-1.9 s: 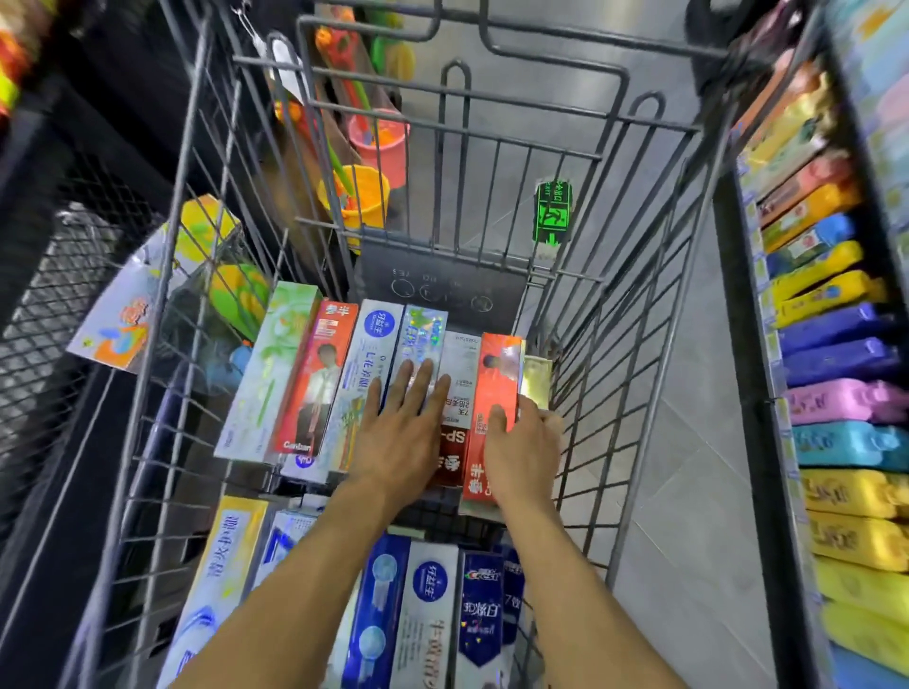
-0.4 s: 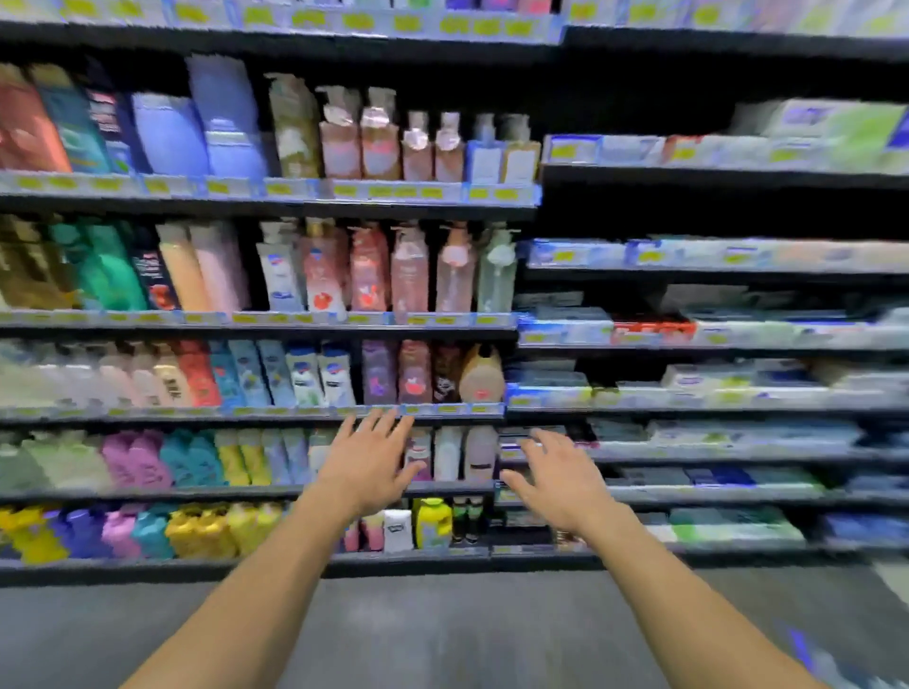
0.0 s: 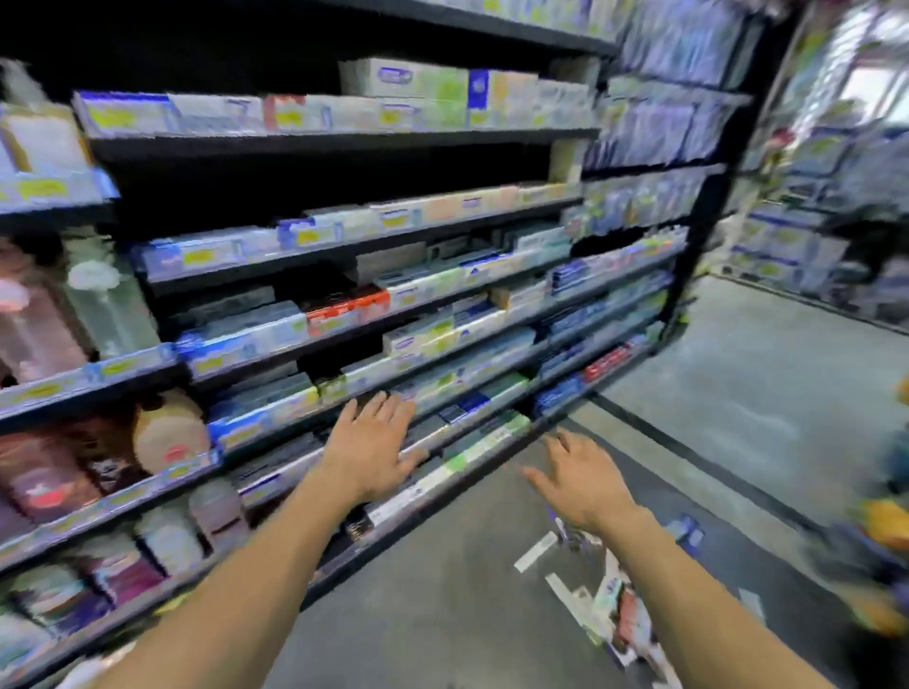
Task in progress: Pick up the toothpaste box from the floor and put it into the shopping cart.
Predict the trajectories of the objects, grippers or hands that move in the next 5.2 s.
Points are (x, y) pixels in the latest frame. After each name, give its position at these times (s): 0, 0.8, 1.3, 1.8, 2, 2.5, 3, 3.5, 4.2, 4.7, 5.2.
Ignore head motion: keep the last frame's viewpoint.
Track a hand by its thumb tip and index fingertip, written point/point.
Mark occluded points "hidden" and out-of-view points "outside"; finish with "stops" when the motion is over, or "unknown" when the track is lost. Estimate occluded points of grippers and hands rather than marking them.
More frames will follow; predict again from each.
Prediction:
white toothpaste box with pink lettering: (535, 551) (535, 551) (535, 551) (535, 551) (535, 551) (538, 553) (545, 554) (601, 473) (690, 332) (728, 309) (771, 404)
white and purple toothpaste box with orange fruit picture: hidden (605, 606) (605, 606) (605, 606) (605, 606) (604, 605) (601, 599) (631, 499) (728, 349) (778, 353) (793, 484)
left hand: (430, 443)/(414, 398) (590, 400)/(595, 376) (600, 432)/(599, 415) (585, 486)/(576, 482) (573, 511)/(566, 503) (558, 544)/(552, 524) (554, 547)/(550, 540) (612, 465)/(613, 464) (709, 330)/(707, 312) (758, 307)/(770, 293) (798, 394)/(852, 381)
right hand: (525, 464)/(544, 434) (653, 431)/(686, 429) (649, 460)/(672, 458) (617, 519)/(636, 523) (603, 531)/(619, 544) (595, 575)/(615, 578) (590, 581)/(609, 589) (623, 479)/(643, 487) (708, 331)/(743, 333) (757, 327)/(812, 323) (763, 397)/(837, 429)

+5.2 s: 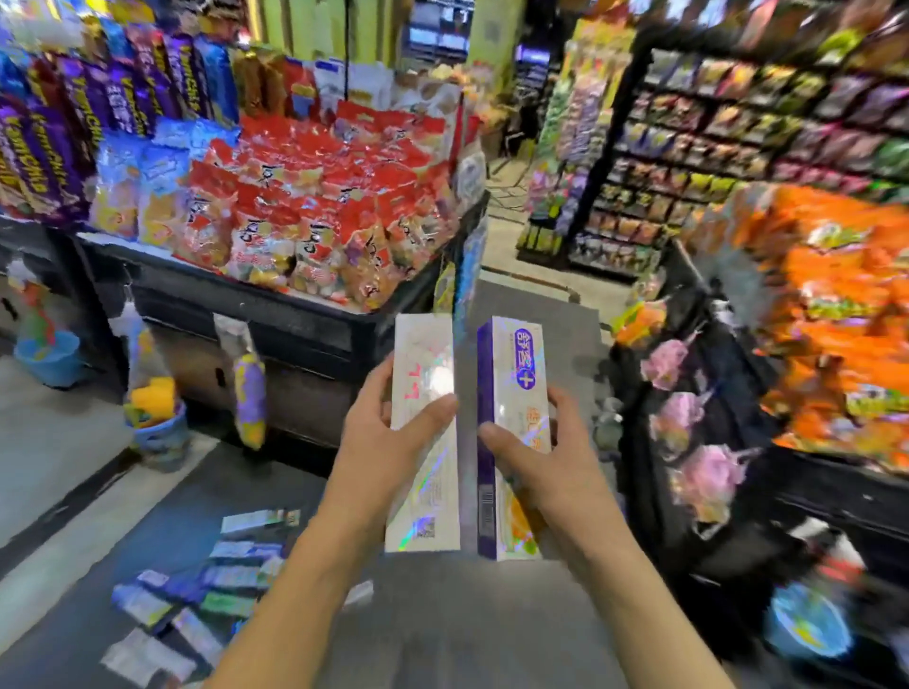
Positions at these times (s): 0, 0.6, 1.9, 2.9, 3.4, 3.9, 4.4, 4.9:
white toothpaste box with pink lettering: (425, 433) (892, 526) outside outside outside outside outside outside
white and purple toothpaste box with orange fruit picture: (514, 438) outside outside outside outside outside outside outside
left hand: (452, 404)/(427, 358) outside outside outside outside outside outside outside
right hand: (479, 435)/(510, 388) outside outside outside outside outside outside outside

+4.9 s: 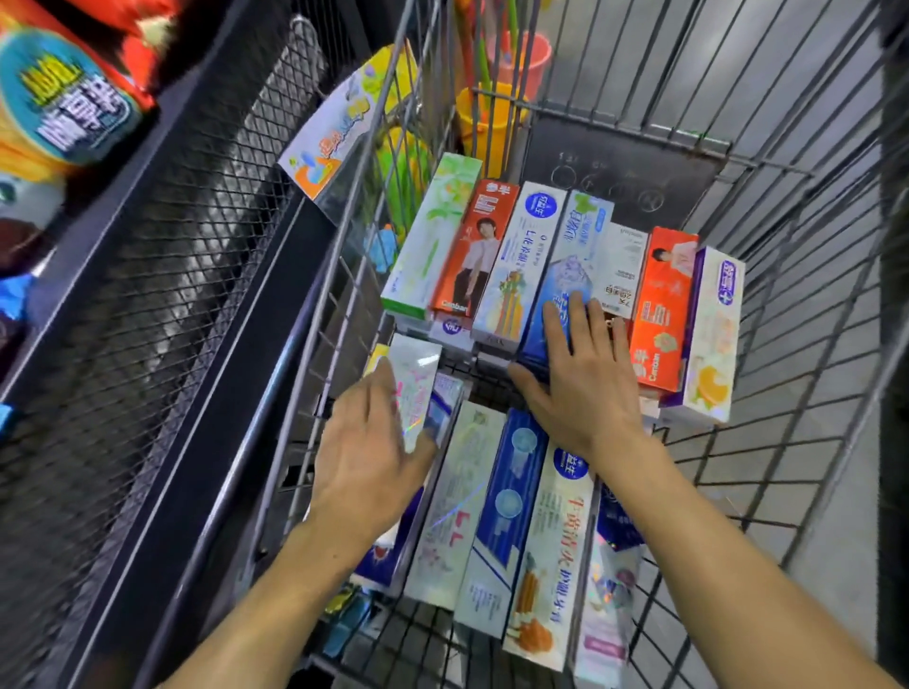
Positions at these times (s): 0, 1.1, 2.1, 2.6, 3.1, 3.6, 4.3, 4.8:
white toothpaste box with pink lettering: (408, 415) (247, 517) hidden hidden hidden hidden hidden hidden
left hand: (429, 430)/(383, 367) (738, 676)/(753, 430) unknown
right hand: (516, 359)/(554, 302) outside unknown

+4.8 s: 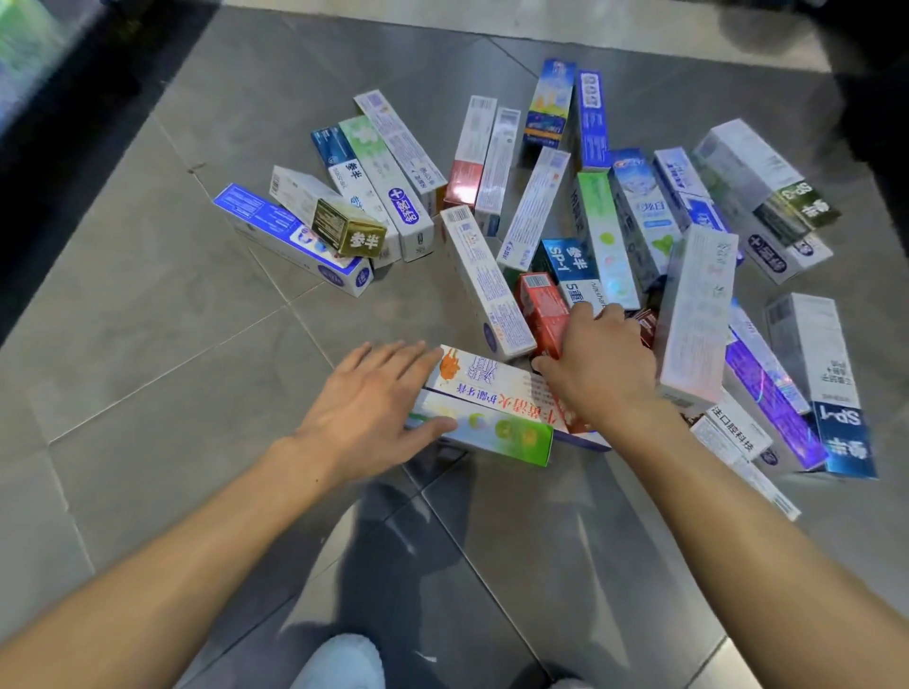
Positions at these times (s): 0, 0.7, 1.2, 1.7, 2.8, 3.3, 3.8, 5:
green and white toothpaste box: (473, 425) (453, 400) (352, 68) hidden hidden hidden hidden hidden
red Canban toothpaste box: (554, 334) (616, 376) hidden hidden hidden hidden hidden hidden
left hand: (453, 421)/(434, 354) (460, 424)/(422, 406) unknown
right hand: (538, 357)/(579, 324) (605, 393)/(627, 376) unknown

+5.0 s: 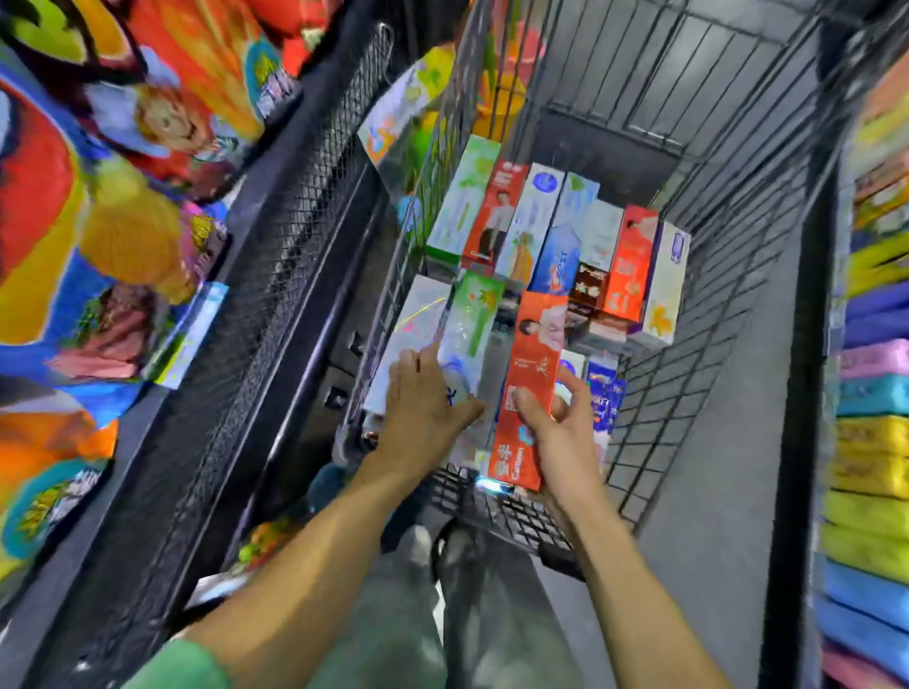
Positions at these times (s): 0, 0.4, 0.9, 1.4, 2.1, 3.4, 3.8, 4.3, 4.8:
green and white toothpaste box: (463, 348) (453, 354) (452, 348) (440, 371) (440, 371) hidden hidden hidden hidden
red Canban toothpaste box: (528, 391) (530, 395) (506, 405) (480, 395) (468, 477) hidden hidden hidden hidden
left hand: (476, 408)/(436, 355) (465, 401)/(425, 360) (464, 386)/(441, 358) (451, 386)/(440, 342) (544, 407)/(551, 319) unknown
right hand: (518, 392)/(543, 371) (520, 396)/(543, 374) (502, 400)/(520, 387) (494, 383)/(495, 397) (600, 445)/(650, 398) unknown

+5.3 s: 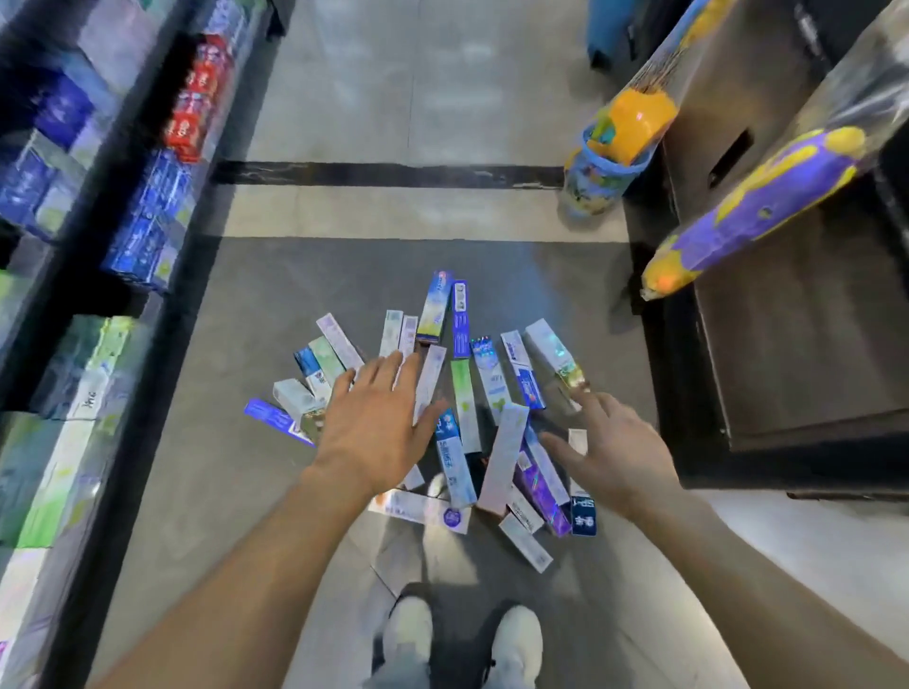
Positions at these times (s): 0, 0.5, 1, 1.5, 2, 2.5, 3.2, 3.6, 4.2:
blue and white SP-1 toothpaste box: (453, 457) (453, 457) (455, 465) (454, 460) (455, 454) (553, 440) hidden hidden hidden
pale pink holographic toothpaste box: (503, 457) (503, 457) (500, 465) (510, 464) (503, 467) (654, 477) hidden hidden hidden
left hand: (439, 396)/(412, 359) (450, 436)/(435, 405) (451, 445)/(435, 417) (459, 455)/(449, 449) (459, 453)/(452, 438) (565, 439)/(543, 392) unknown
right hand: (540, 428)/(573, 387) (500, 440)/(522, 422) (482, 460)/(512, 442) (497, 459)/(509, 455) (494, 464)/(504, 450) (635, 474)/(646, 435) unknown

